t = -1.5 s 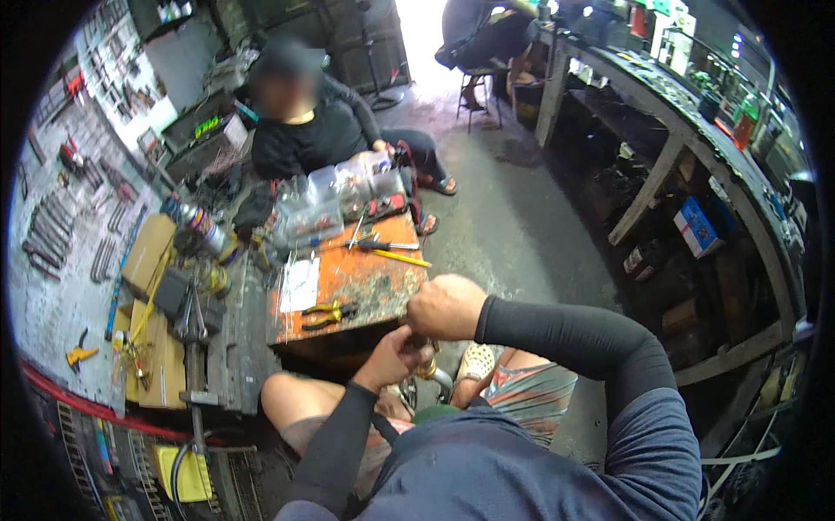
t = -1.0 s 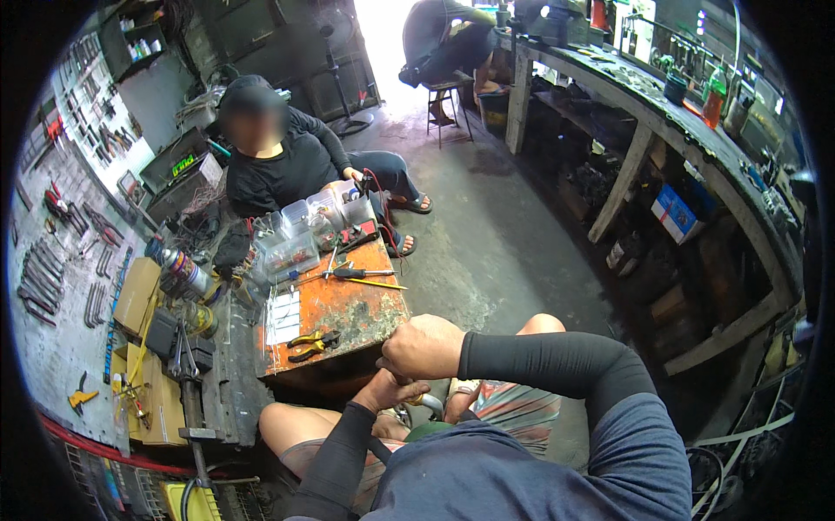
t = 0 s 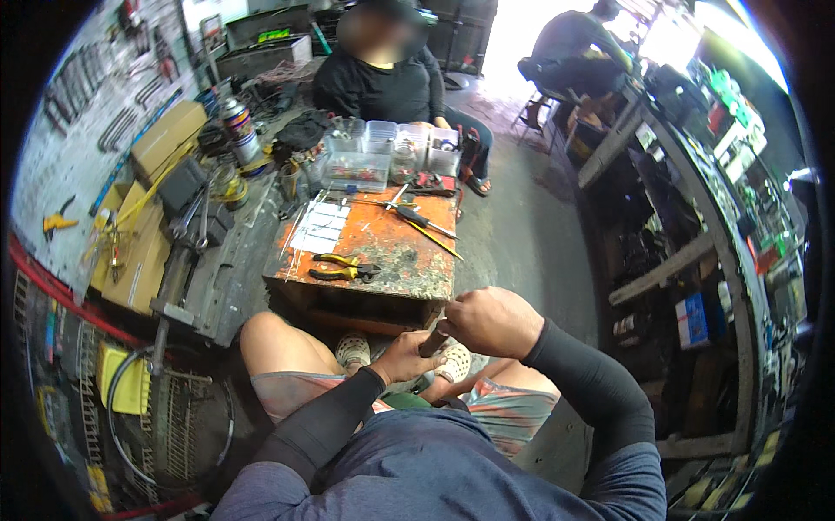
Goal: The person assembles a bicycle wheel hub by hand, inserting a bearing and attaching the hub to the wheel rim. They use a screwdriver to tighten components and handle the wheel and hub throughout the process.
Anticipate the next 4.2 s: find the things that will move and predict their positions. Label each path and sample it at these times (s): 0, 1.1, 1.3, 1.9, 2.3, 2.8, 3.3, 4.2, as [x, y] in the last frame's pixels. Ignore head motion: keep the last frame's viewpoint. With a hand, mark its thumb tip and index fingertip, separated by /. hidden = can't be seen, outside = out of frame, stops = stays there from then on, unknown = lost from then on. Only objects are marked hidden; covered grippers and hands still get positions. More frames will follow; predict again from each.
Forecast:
silver bicycle fork with gold collar: [425, 358] [438, 337] [439, 340] [439, 340] [444, 336] [437, 340] [427, 348] [432, 363]
left hand: [443, 361]/[441, 347] [455, 345]/[458, 323] [459, 348]/[457, 324] [459, 349]/[455, 327] [459, 348]/[458, 324] [455, 347]/[457, 323] [448, 352]/[448, 334] [445, 361]/[448, 343]
right hand: [447, 330]/[464, 325] [456, 320]/[473, 314] [467, 324]/[478, 318] [455, 318]/[470, 317] [470, 320]/[479, 316] [448, 322]/[467, 319] [444, 324]/[457, 320] [444, 334]/[460, 326]

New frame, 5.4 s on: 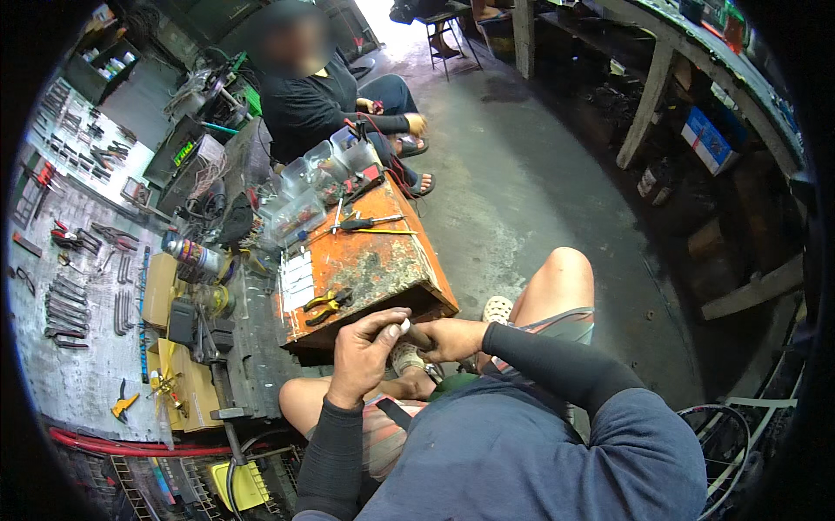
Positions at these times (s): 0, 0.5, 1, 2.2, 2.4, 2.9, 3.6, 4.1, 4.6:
silver bicycle fork with gold collar: [424, 348] [427, 354] [424, 358] [425, 369] [417, 370] [413, 364] [387, 369] [395, 366] [425, 355]
black-handled screwdriver: [365, 223] [365, 223] [365, 223] [365, 223] [354, 220] [352, 252] [358, 249] stops
left hand: [397, 327]/[405, 317] [405, 340]/[406, 323] [408, 340]/[407, 330] [419, 355]/[424, 341] [411, 352]/[420, 345] [422, 361]/[423, 351] [433, 363]/[446, 345] [439, 358]/[451, 336] [436, 356]/[434, 334]
right hand: [424, 360]/[418, 346] [436, 369]/[418, 346] [439, 375]/[415, 343] [382, 226]/[388, 220] [376, 219]/[384, 214] [378, 248]/[379, 240] [347, 238]/[340, 233] [319, 241]/[318, 238] [418, 338]/[399, 327]

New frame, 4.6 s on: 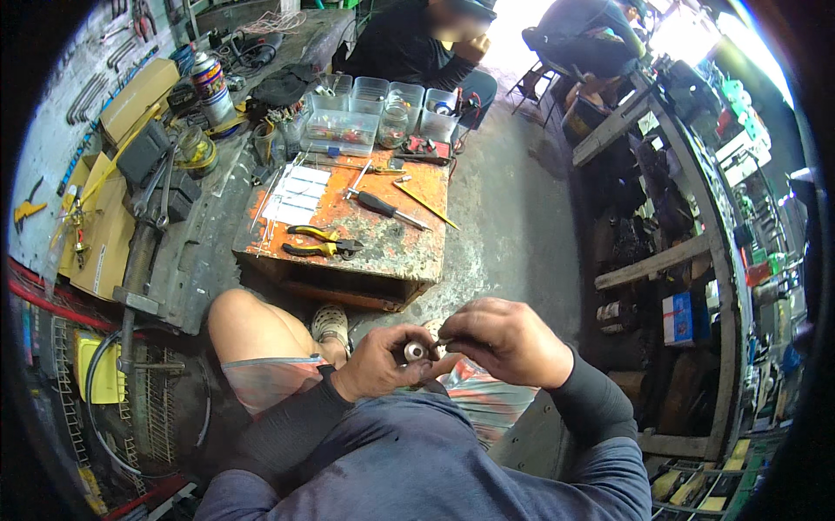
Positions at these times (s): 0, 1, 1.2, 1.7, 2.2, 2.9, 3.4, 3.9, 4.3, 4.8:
silver bicycle fork with gold collar: [415, 359] [414, 354] [418, 350] [412, 351] [411, 344] [274, 385] hidden [131, 439] [147, 404] [144, 394]
small dark metal part: [441, 345] hidden hidden [417, 342] [450, 314] [476, 290] [474, 294] [463, 288] [465, 300] [441, 301]
left hand: [428, 367]/[434, 344] [432, 352]/[427, 335] [432, 350]/[428, 335] [432, 355]/[423, 325] [435, 340]/[422, 322] unknown
right hand: [453, 352]/[444, 334] [438, 351]/[435, 335] [434, 382]/[433, 336] [436, 383]/[429, 342] [438, 337]/[439, 314] [484, 276]/[479, 281] [480, 274]/[475, 280] [467, 270]/[464, 277] [467, 282]/[466, 289] [441, 283]/[441, 291]

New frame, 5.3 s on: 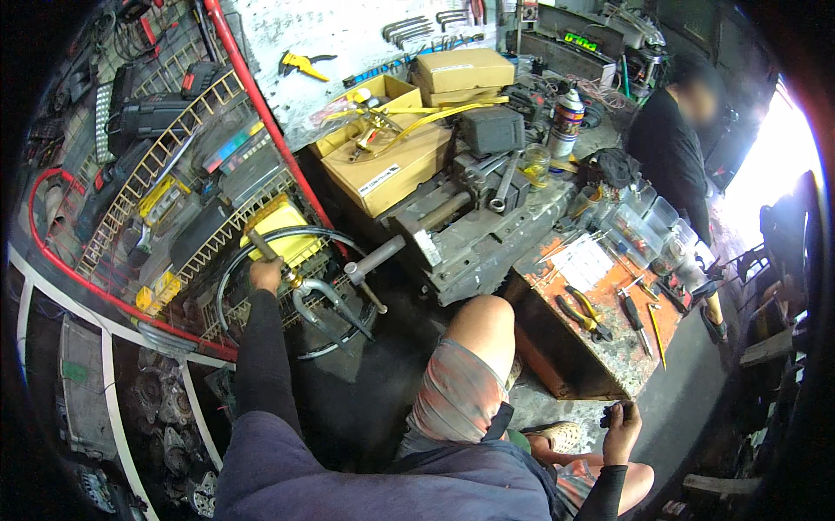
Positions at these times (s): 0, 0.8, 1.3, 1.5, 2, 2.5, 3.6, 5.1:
yellow and black pliers: [583, 314] [583, 314] [583, 314] [583, 314] [585, 319] [553, 246] [550, 257] [550, 257]
small dark metal part: [608, 417] [574, 410] [586, 423] [583, 423] [586, 424] [584, 426] hidden hidden
left hand: [277, 258]/[270, 259] [559, 417]/[572, 407] [585, 296]/[585, 285] [594, 276]/[592, 265] [561, 316]/[584, 301] [543, 260]/[533, 236] [568, 385]/[577, 365] [586, 377]/[603, 338]
right hand: [616, 403]/[613, 406] [564, 410]/[576, 397] [580, 421]/[589, 411] [578, 422]/[585, 414] [581, 423]/[585, 416] [579, 424]/[582, 418] [643, 297]/[649, 288] [654, 359]/[643, 363]

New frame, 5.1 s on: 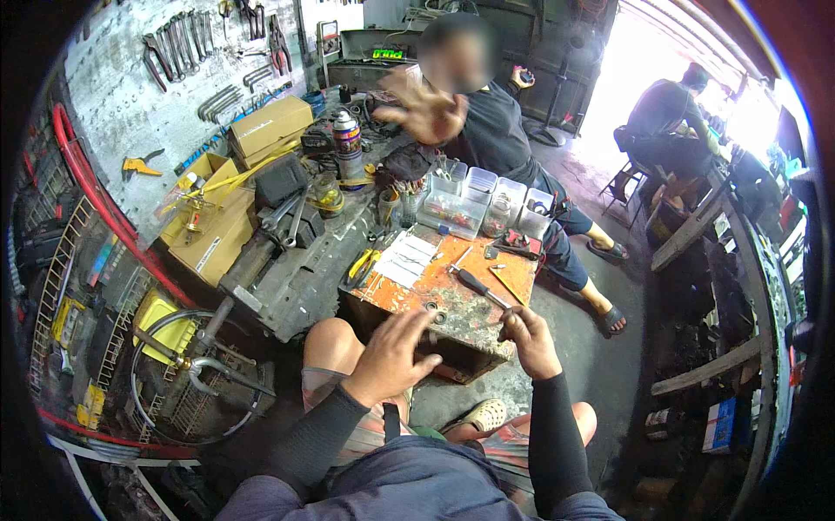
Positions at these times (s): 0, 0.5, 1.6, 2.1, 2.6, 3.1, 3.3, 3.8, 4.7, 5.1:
spoked bicycle wheel with gold hub: hidden hidden hidden outside outside outside outside [674, 490] [534, 430] [539, 403]
left hand: [435, 357]/[432, 318] [454, 369]/[438, 351] [388, 286]/[372, 289] [408, 244]/[397, 234] [473, 267]/[474, 247] [463, 297]/[466, 281] [469, 336]/[477, 319] [448, 348]/[450, 325] [471, 392]/[470, 368] [469, 389]/[467, 367]
right hand: [509, 314]/[502, 321] [502, 326]/[491, 329] [494, 369]/[492, 356] [633, 453]/[642, 443] unknown

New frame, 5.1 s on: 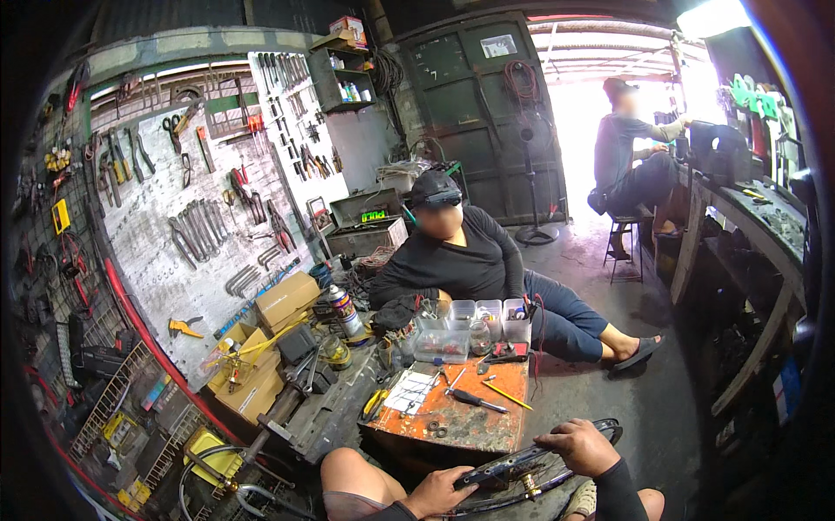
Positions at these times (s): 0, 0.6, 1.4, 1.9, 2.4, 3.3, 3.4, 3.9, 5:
spoked bicycle wheel with gold hub: [528, 479] [530, 470] [525, 462] [543, 458] [550, 458] [527, 457] stops
left hand: [479, 485]/[476, 468] [444, 430]/[435, 411] [499, 441]/[499, 405] [509, 453]/[520, 435] [511, 455]/[522, 438] [519, 459]/[525, 441] stops
right hand: [557, 449]/[537, 441] [542, 447]/[524, 438] [534, 449]/[523, 428] [582, 444]/[586, 409] [580, 447]/[587, 411] stops

